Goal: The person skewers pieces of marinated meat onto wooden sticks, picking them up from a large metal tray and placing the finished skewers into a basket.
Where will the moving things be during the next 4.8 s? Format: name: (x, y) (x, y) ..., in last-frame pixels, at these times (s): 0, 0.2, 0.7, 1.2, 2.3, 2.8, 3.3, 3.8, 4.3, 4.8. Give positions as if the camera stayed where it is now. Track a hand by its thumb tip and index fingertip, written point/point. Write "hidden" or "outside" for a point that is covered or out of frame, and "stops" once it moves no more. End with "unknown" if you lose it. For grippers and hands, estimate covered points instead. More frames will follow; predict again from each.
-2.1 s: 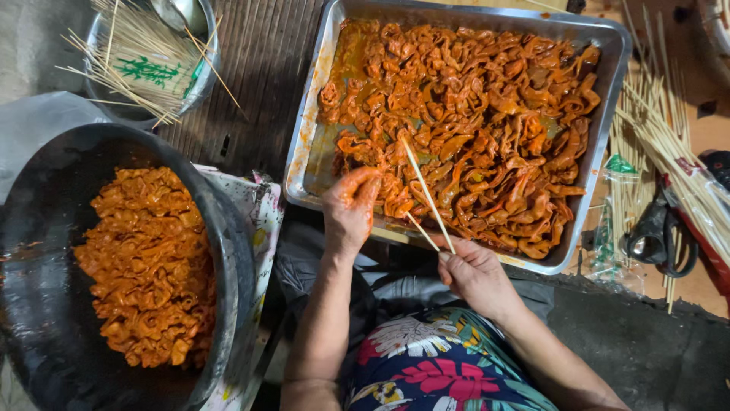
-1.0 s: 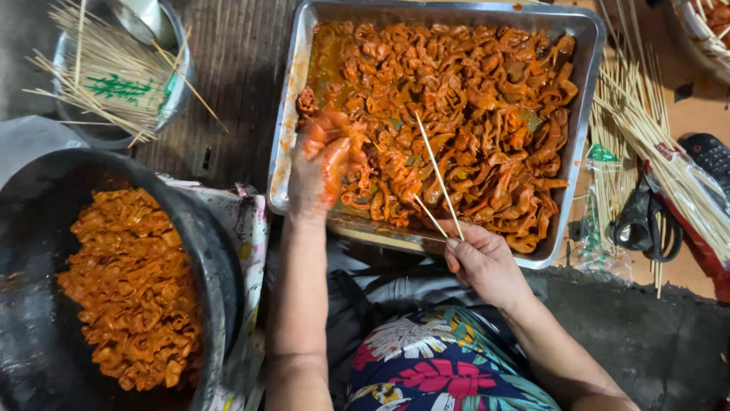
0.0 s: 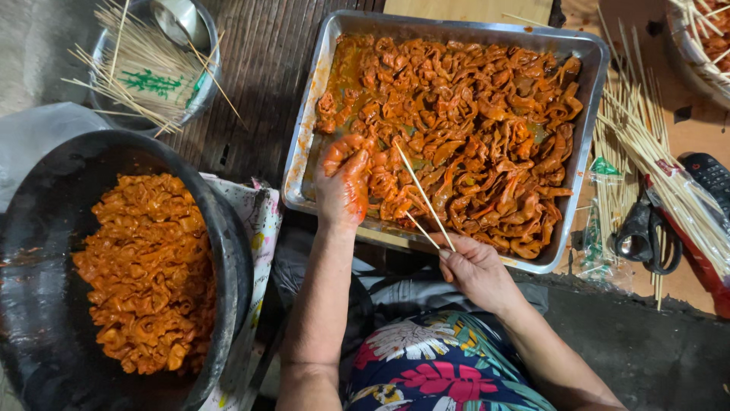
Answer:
wooden skewer with marinated meat: (396, 201) (392, 201) (393, 199) (386, 195) (371, 196) (353, 200) (466, 141) outside outside hidden
wooden skewer: (424, 196) (418, 193) (409, 198) (417, 191) (391, 182) (371, 192) (517, 149) outside outside hidden
marinated meat piece: (354, 151) (359, 152) (364, 148) (361, 163) (358, 171) hidden hidden hidden hidden hidden
left hand: (360, 155)/(356, 141) (368, 160)/(364, 144) (376, 163)/(370, 136) (357, 147)/(369, 153) (357, 161)/(359, 157) (334, 159)/(339, 152) (380, 162)/(369, 136) (357, 180)/(351, 171) (370, 185)/(365, 175) (349, 170)/(344, 156)
right hand: (444, 253)/(427, 241) (442, 250)/(425, 238) (438, 249)/(427, 233) (427, 252)/(413, 241) (400, 242)/(389, 234) (390, 253)/(379, 246) (505, 231)/(496, 234) outside outside outside

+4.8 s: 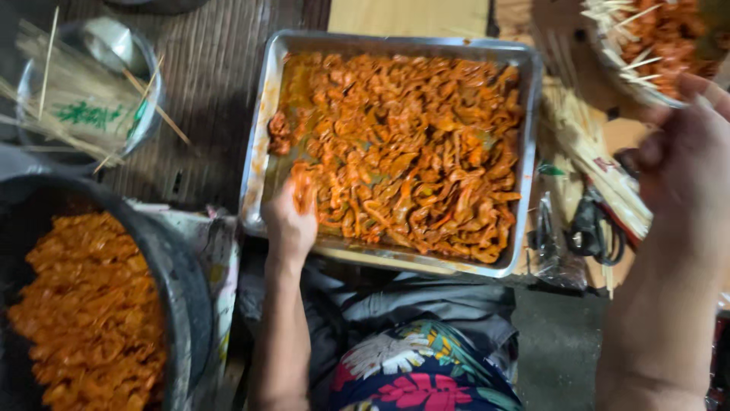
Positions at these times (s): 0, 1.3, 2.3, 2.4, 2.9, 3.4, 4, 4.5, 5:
wooden skewer: hidden (464, 186) (391, 200) (388, 198) (389, 210) (393, 199) (372, 201) (362, 204) (352, 189)
marinated meat piece: hidden hidden hidden hidden hidden (310, 126) (316, 146) (314, 157) (310, 146)
left hand: (311, 186)/(305, 173) (336, 181)/(340, 165) (353, 156)/(356, 143) (350, 159)/(354, 145) (349, 180)/(350, 160) (319, 130)/(316, 120) (311, 138)/(309, 130) (314, 152)/(314, 143) (305, 151)/(311, 137)
right hand: (688, 97)/(685, 77) (486, 249)/(480, 231) (432, 249)/(419, 235) (430, 247)/(416, 232) (422, 247)/(412, 235) (430, 242)/(419, 232) (414, 246)/(401, 234) (397, 244)/(386, 234) (381, 226)/(369, 225)

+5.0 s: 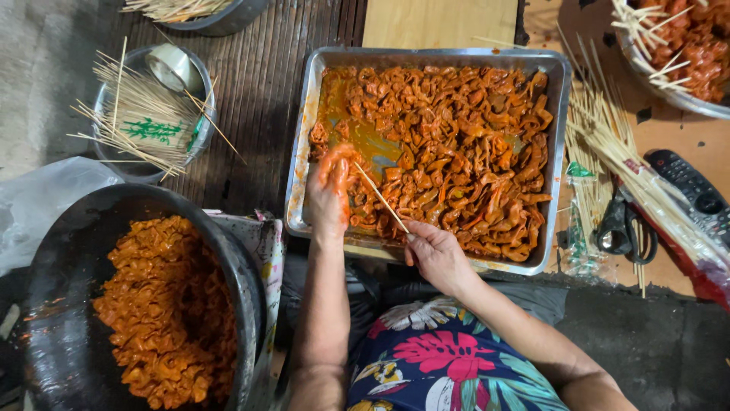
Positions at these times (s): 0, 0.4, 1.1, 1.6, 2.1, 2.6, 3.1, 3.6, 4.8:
wooden skewer: (381, 199) (394, 197) (390, 205) (395, 209) (395, 213) (413, 205) (558, 202) (490, 203) (453, 204)
marinated meat piece: (343, 159) (363, 172) (345, 164) (347, 169) (352, 176) (407, 197) (556, 194) (487, 196) hidden
marinated meat piece: hidden hidden hidden hidden hidden hidden hidden (458, 154) (437, 179)
left hand: (339, 163)/(344, 151) (349, 162)/(372, 163) (337, 158)/(340, 146) (340, 171)/(351, 152) (346, 179)/(353, 166) (404, 203)/(414, 189) (501, 183)/(505, 182) (460, 153)/(465, 144) (435, 196)/(437, 161)
right hand: (408, 234)/(397, 234) (422, 236)/(409, 229) (425, 245)/(413, 237) (429, 245)/(417, 237) (432, 250)/(420, 236) (444, 251)/(431, 238) (567, 263)/(558, 249) (512, 258)/(501, 242) (485, 256)/(475, 245)

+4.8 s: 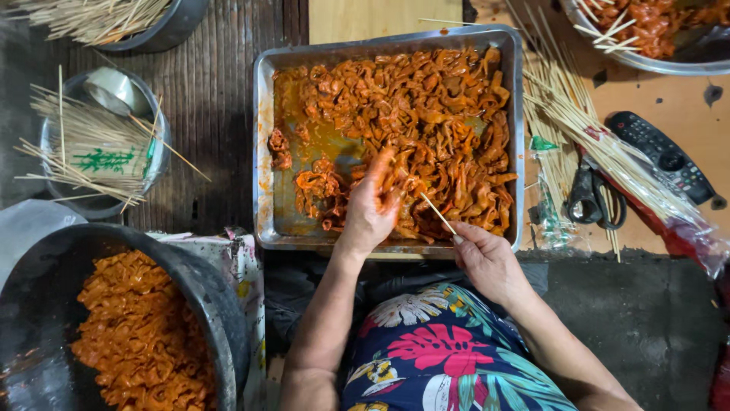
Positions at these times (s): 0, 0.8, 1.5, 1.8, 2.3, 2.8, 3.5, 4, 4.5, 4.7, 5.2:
wooden skewer: (420, 193) (406, 206) (395, 205) (395, 208) (383, 208) (381, 194) (375, 207) (373, 212) (361, 214) (363, 207) (371, 204)
marinated meat piece: (395, 174) (364, 160) (344, 163) (346, 170) (349, 180) (349, 172) (333, 172) (335, 180) (338, 193) (345, 192) (356, 184)
left hand: (396, 191)/(392, 154) (347, 149)/(364, 140) (345, 167)/(344, 149) (341, 177)/(348, 157) (345, 181)/(352, 158) (336, 172)/(343, 162) (317, 161)/(320, 148) (323, 173)/(326, 159) (338, 183)/(340, 173) (321, 181)/(318, 159) (345, 166)/(359, 168)
right hand: (458, 241)/(448, 231) (448, 255)/(435, 245) (440, 252)/(427, 241) (441, 253)/(428, 243) (421, 249)/(408, 239) (414, 237)/(403, 229) (415, 249)/(401, 240) (415, 252)/(400, 245) (398, 253)/(385, 241) (403, 253)/(387, 245) (408, 247)/(392, 243)

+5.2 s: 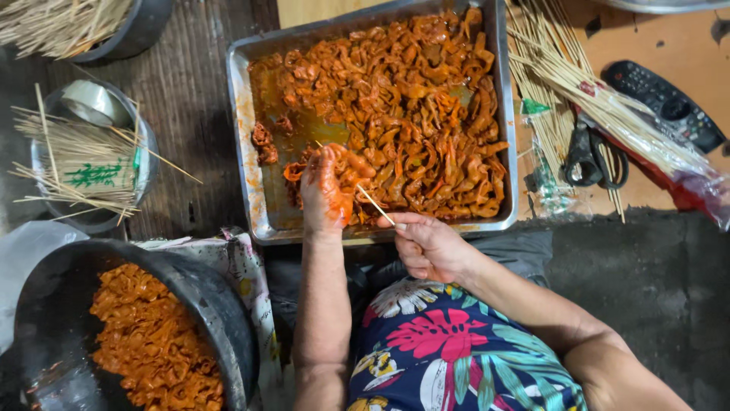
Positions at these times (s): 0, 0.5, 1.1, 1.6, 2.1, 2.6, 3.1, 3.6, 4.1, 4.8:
wooden skewer: (357, 187) (357, 182) (475, 141) (516, 145) (515, 149) (460, 136) (426, 154) (422, 159) (414, 149) (398, 143)
marinated meat piece: (340, 169) (354, 175) hidden hidden hidden hidden hidden hidden hidden hidden
marinated meat strip: hidden hidden hidden hidden hidden (423, 102) (395, 109) (386, 118) (376, 115) (366, 135)
left hand: (326, 151)/(341, 152) (331, 152)/(346, 161) (430, 93)/(445, 76) (437, 147)/(456, 128) (424, 87)/(431, 85) (420, 90)/(425, 72) (390, 105)/(398, 86) (380, 115)/(387, 98) (370, 123)/(374, 109) (365, 150)/(358, 134)
right hand: (399, 227)/(383, 225) (394, 221)/(383, 223) (501, 205)/(485, 202) (529, 196)/(513, 195) (528, 198)/(511, 195) (489, 194)/(471, 193) (460, 204)/(443, 202) (457, 209)/(440, 207) (445, 190)/(429, 192) (439, 183)/(424, 184)

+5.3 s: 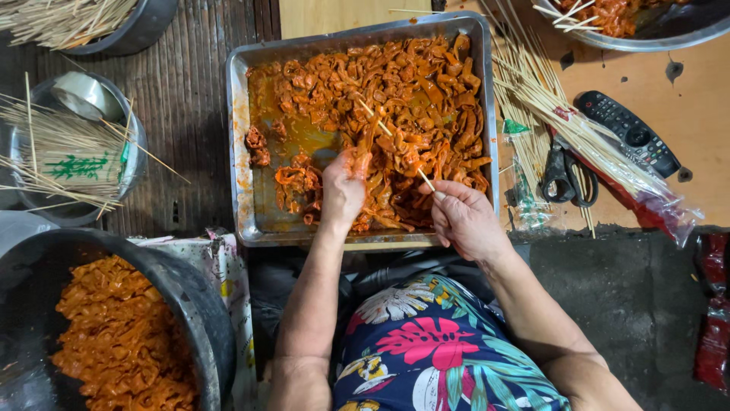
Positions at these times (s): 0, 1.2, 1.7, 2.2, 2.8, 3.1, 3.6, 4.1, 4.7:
wooden skewer: (399, 147) (392, 180) (381, 187) (381, 184) (377, 187) (389, 181) (379, 181) (341, 184) (333, 205)
marinated meat strip: (365, 143) (360, 149) (359, 168) (362, 169) (342, 163) hidden hidden hidden hidden
marinated meat piece: hidden hidden hidden hidden hidden (284, 143) (286, 130) (256, 151) (284, 182)
left hand: (357, 160)/(365, 158) (353, 142)/(360, 127) (356, 164)/(366, 152) (350, 152)/(354, 141) (332, 155)/(322, 139) (291, 157)/(293, 148) (288, 119)/(288, 112) (265, 150)/(263, 142) (283, 175)/(283, 165)
right hand: (436, 192)/(421, 193) (434, 227)/(425, 217) (430, 230)/(422, 212) (420, 229)/(406, 231) (417, 231)/(402, 232) (432, 225)/(416, 224) (424, 223)/(408, 223) (394, 222)/(378, 225) (377, 233)/(364, 240)

